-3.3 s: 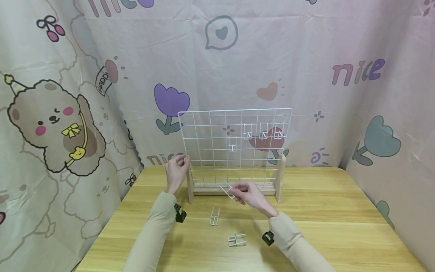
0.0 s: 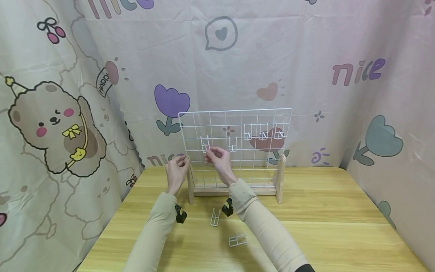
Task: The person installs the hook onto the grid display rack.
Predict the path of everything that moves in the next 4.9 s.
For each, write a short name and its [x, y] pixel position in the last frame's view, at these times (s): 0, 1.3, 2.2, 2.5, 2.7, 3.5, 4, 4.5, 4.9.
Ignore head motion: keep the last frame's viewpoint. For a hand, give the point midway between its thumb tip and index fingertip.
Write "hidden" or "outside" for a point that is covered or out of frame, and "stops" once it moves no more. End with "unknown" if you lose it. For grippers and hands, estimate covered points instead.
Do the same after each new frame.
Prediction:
right hand: [201, 151] [203, 158] [216, 188] [224, 204] [229, 214] [237, 239] stops

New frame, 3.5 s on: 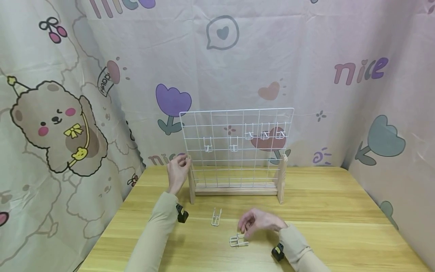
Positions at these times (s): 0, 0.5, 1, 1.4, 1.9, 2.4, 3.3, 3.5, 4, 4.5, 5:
white wire hook: [239, 241] [241, 242] [242, 242] [240, 240] [240, 238] [241, 237] [243, 238] [243, 237] [243, 229] [242, 227] [243, 224]
right hand: [239, 238] [239, 240] [240, 240] [239, 239] [239, 238] [238, 236] [237, 239] [237, 238] [235, 233] [235, 225] [236, 223]

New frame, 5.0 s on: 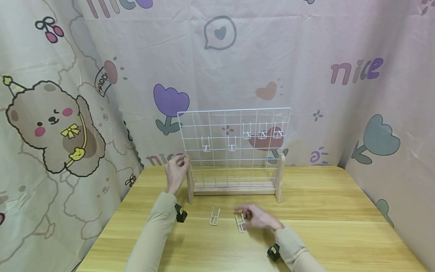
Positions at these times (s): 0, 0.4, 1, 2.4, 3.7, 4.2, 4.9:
white wire hook: [241, 223] [241, 222] [239, 220] [239, 219] [242, 211] [244, 203] [248, 194]
right hand: [235, 222] [235, 223] [236, 221] [239, 228] [239, 218] [240, 210] [244, 199]

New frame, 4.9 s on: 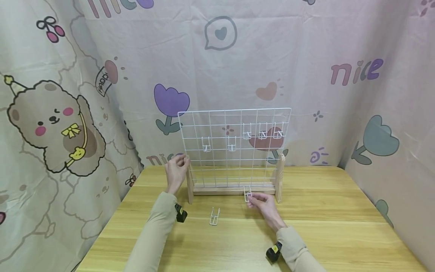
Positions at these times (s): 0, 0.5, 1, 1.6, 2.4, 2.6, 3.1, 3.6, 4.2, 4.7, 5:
white wire hook: [248, 194] [252, 190] [258, 182] [260, 174] stops
right hand: [244, 199] [249, 192] [254, 184] [257, 177] [258, 178] [258, 180] [258, 180] [258, 181] [258, 182] [257, 185] [241, 194]

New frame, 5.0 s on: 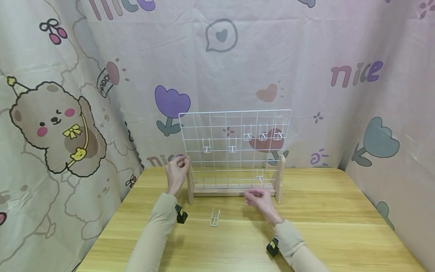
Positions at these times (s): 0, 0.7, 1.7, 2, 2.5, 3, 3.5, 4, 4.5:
white wire hook: [215, 218] [215, 218] [233, 221] stops
right hand: [241, 195] [208, 216] [228, 216] [231, 219] [234, 224] stops

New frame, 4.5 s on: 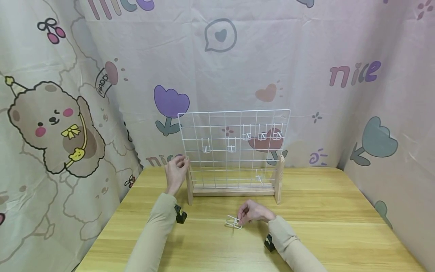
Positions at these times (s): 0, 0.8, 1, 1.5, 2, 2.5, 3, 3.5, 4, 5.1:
white wire hook: [234, 222] [232, 219] [230, 216] [226, 205] [225, 197] [223, 188] [222, 179] stops
right hand: [236, 226] [234, 224] [231, 221] [226, 212] [223, 205] [222, 194] [219, 185] [217, 179] [216, 181] unknown

